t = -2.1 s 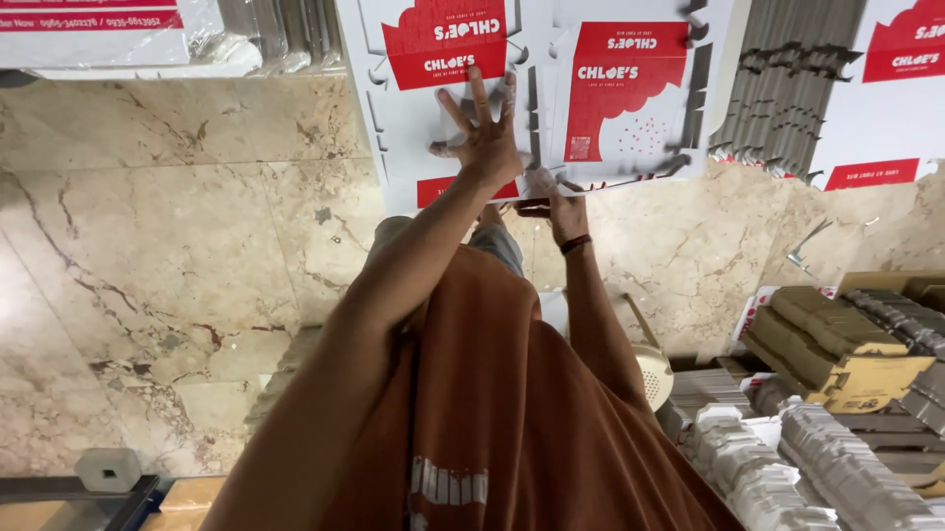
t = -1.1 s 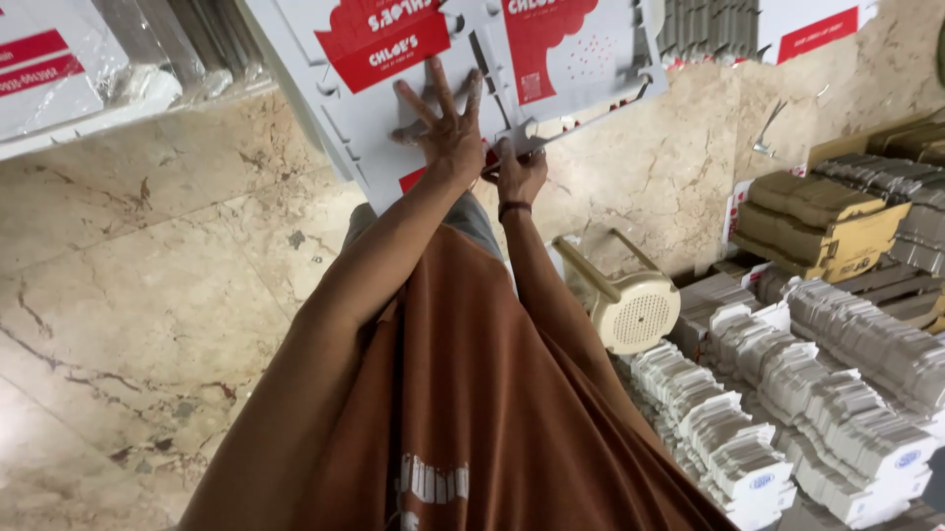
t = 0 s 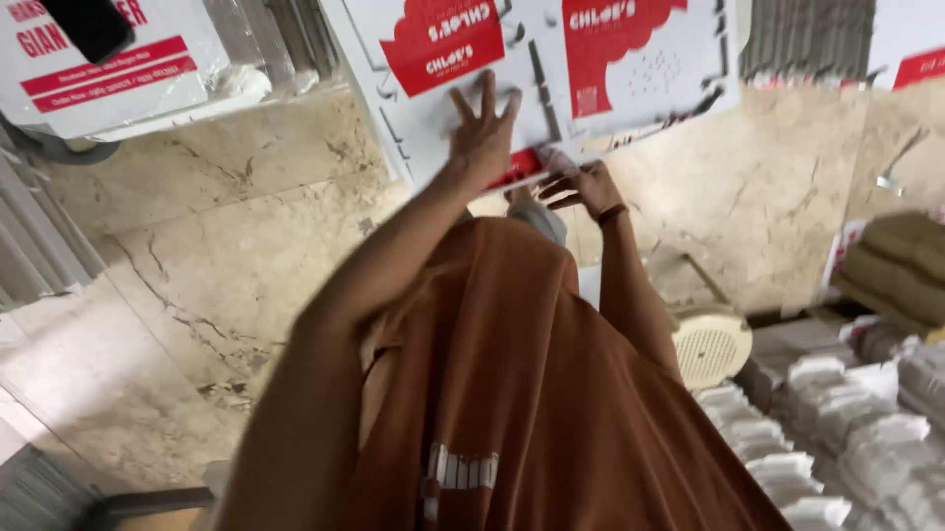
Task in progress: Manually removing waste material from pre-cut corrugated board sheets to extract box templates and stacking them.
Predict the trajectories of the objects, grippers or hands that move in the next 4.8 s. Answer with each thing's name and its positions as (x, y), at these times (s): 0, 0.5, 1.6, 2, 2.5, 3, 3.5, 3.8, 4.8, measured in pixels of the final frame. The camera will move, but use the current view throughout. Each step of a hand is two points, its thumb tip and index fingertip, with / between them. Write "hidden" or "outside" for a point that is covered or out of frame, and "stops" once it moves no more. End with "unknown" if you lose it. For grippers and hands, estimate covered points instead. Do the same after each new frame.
white cardboard waste frame: (532, 44) (535, 93) (544, 98) (549, 94) (539, 67) (534, 3) (546, 2) outside (553, 9)
red and white Chloe's box template: (449, 62) (442, 74) (448, 63) (451, 59) (451, 51) (448, 47) (463, 52) (476, 52) (465, 57)
pre-cut Chloe's printed cardboard sheets: (594, 30) (579, 93) (586, 103) (587, 98) (588, 81) outside outside outside outside
left hand: (482, 153)/(521, 90) (435, 171)/(494, 161) (429, 136)/(499, 138) (430, 134)/(501, 138) (427, 135)/(500, 131) (381, 122)/(340, 55) (405, 112)/(372, 59) (401, 123)/(373, 53) (400, 118)/(389, 64)
right hand: (552, 159)/(543, 182) (452, 186)/(451, 219) (426, 183)/(403, 205) (432, 185)/(415, 211) (432, 190)/(412, 210) (584, 200)/(588, 198) outside outside outside

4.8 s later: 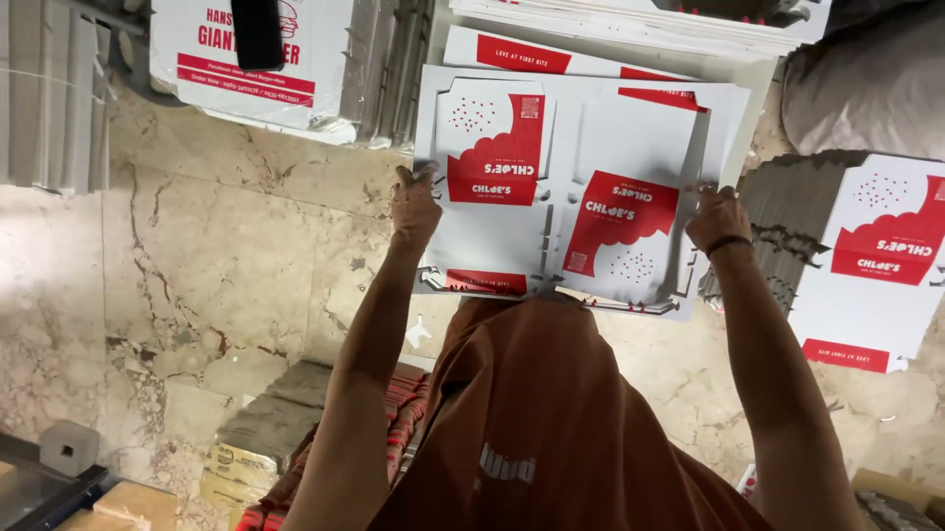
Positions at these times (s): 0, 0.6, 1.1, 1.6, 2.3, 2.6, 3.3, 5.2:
white cardboard waste frame: (561, 192) (567, 186) (567, 188) (564, 192) (653, 53) outside outside outside
pre-cut Chloe's printed cardboard sheets: (594, 189) (595, 187) (598, 184) (595, 190) (566, 167) stops
left hand: (426, 205)/(437, 167) (433, 195)/(441, 170) (436, 193)/(446, 166) (428, 181)/(442, 157) (396, 53)/(447, 4) outside outside (508, 68)/(519, 33)
right hand: (701, 219)/(699, 199) (702, 213)/(706, 194) (705, 212)/(710, 190) (724, 220)/(711, 195) (919, 146)/(895, 80) outside outside (681, 236)/(668, 230)

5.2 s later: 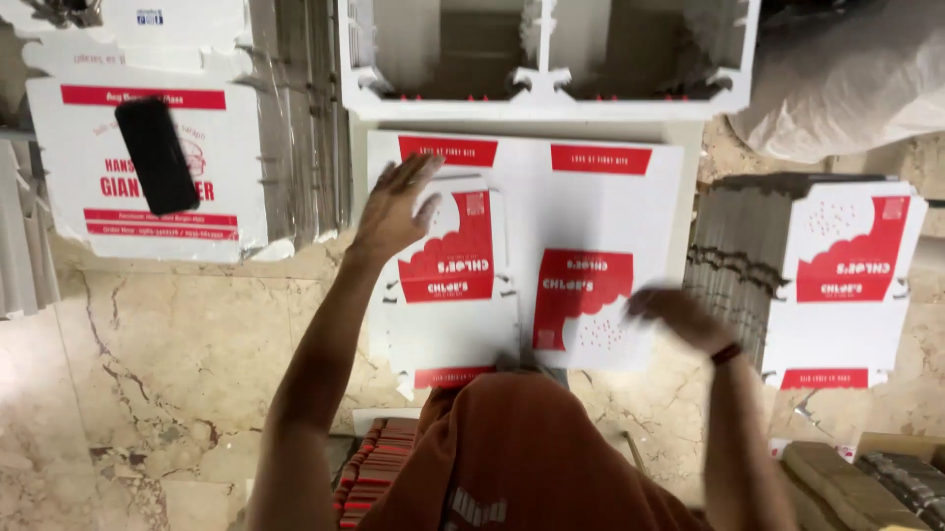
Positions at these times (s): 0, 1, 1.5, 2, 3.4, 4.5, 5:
red and white Chloe's box template: (447, 286) (464, 316) (876, 372) (855, 292) stops
pre-cut Chloe's printed cardboard sheets: (524, 251) (524, 251) (524, 251) (513, 259) (501, 255) (501, 318) (531, 422)
left hand: (435, 188)/(438, 156) (381, 333)/(374, 302) (907, 295)/(935, 259) (578, 289)/(570, 256) (380, 347)/(367, 324) (378, 400)/(381, 387) (188, 467)/(264, 380)
right hand: (649, 311)/(636, 302) (570, 409)/(576, 396) outside (849, 424)/(824, 421) (645, 341)/(667, 336) (620, 398)/(619, 385) outside/(868, 424)

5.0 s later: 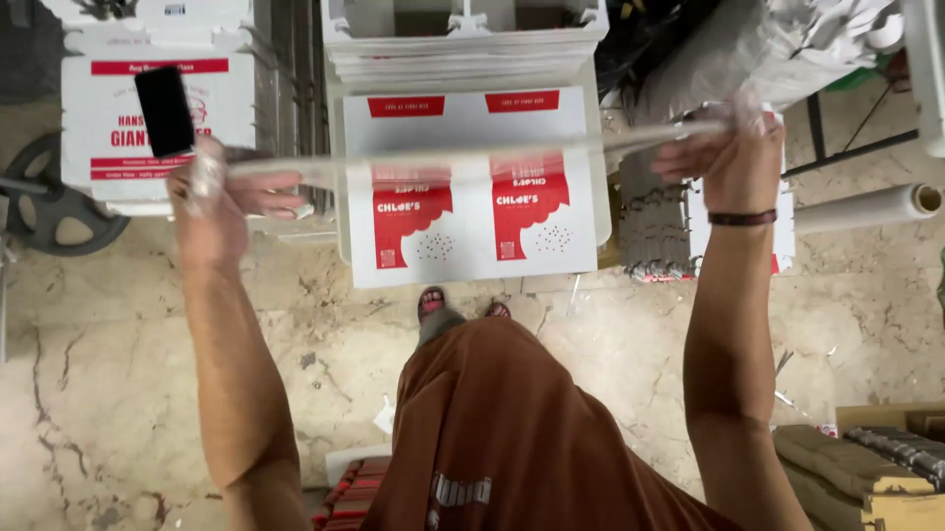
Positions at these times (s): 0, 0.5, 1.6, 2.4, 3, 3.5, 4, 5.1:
pre-cut Chloe's printed cardboard sheets: (472, 155) (458, 159) (459, 223) (444, 211) (461, 204) (469, 176) (449, 220) (448, 215)
left hand: (207, 142)/(261, 148) (220, 187)/(266, 160) (551, 230)/(571, 209) (552, 218)/(560, 180) (544, 206)/(551, 154) (540, 192)/(542, 149) (532, 232)/(541, 207) (416, 272)/(437, 228)
right hand: (742, 87)/(697, 107) (718, 162)/(705, 158) (567, 298)/(569, 305) (573, 203)/(567, 236) (584, 205)/(593, 224) (611, 154)/(610, 197) (624, 303)/(632, 307) (434, 309)/(439, 318)

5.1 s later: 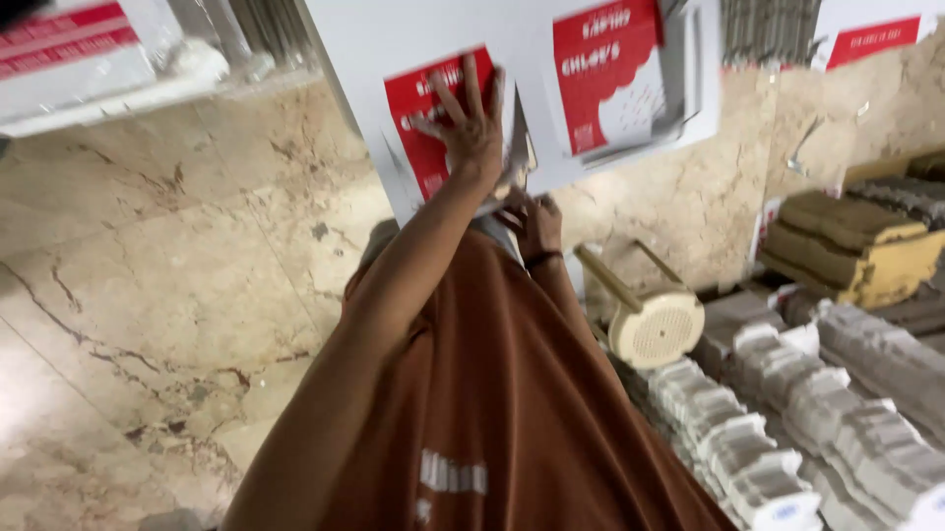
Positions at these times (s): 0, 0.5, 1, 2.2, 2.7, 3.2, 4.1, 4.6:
pre-cut Chloe's printed cardboard sheets: (524, 52) (538, 51) (538, 29) (530, 29) (532, 45) (530, 59) (536, 36) (540, 36)
left hand: (483, 141)/(506, 74) (427, 216)/(419, 211) (459, 189)/(454, 181) (451, 109)/(437, 85) (395, 169)/(404, 172) (429, 190)/(401, 189) (498, 76)/outside (454, 46)/(456, 2)
right hand: (519, 191)/(527, 201) (456, 170)/(471, 186) (444, 159)/(465, 162) (408, 111)/(413, 79) (515, 108)/(534, 112) (533, 142)/(549, 140) (517, 91)/(528, 119) (610, 120)/(579, 86)

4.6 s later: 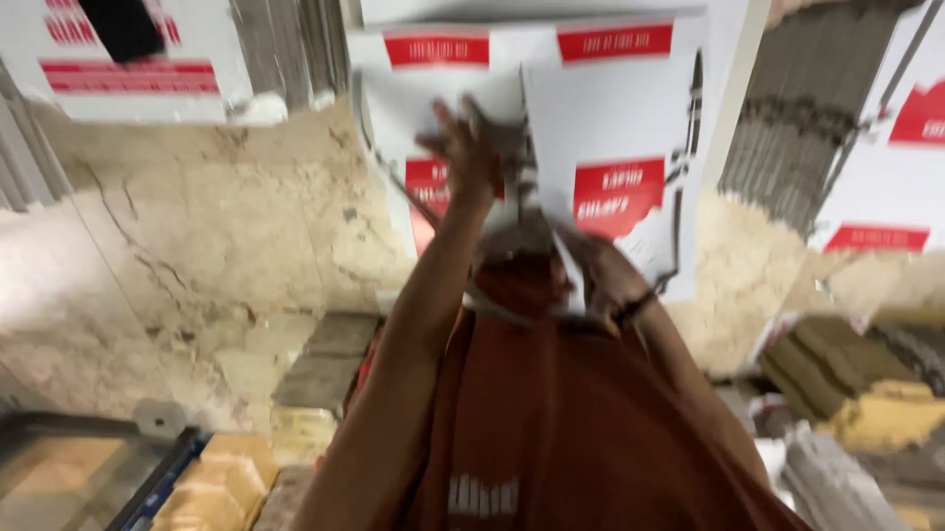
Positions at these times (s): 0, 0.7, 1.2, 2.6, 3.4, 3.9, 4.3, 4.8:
pre-cut Chloe's printed cardboard sheets: (529, 162) (524, 164) (527, 162) (545, 162) (551, 206) (553, 200) (526, 172) (538, 131)
left hand: (463, 142)/(474, 106) (532, 217)/(532, 227) (525, 185)/(542, 203) (478, 290)/(478, 274) (553, 174)/(561, 154) (473, 271)/(477, 271) (470, 276)/(482, 262) (409, 246)/(389, 227)
right hand: (555, 263)/(541, 222) (553, 198)/(564, 224) (542, 185)/(566, 204) (596, 250)/(600, 274) (594, 276)/(593, 271) (627, 182)/(683, 142) (592, 165)/(632, 125) (677, 228)/(680, 218)

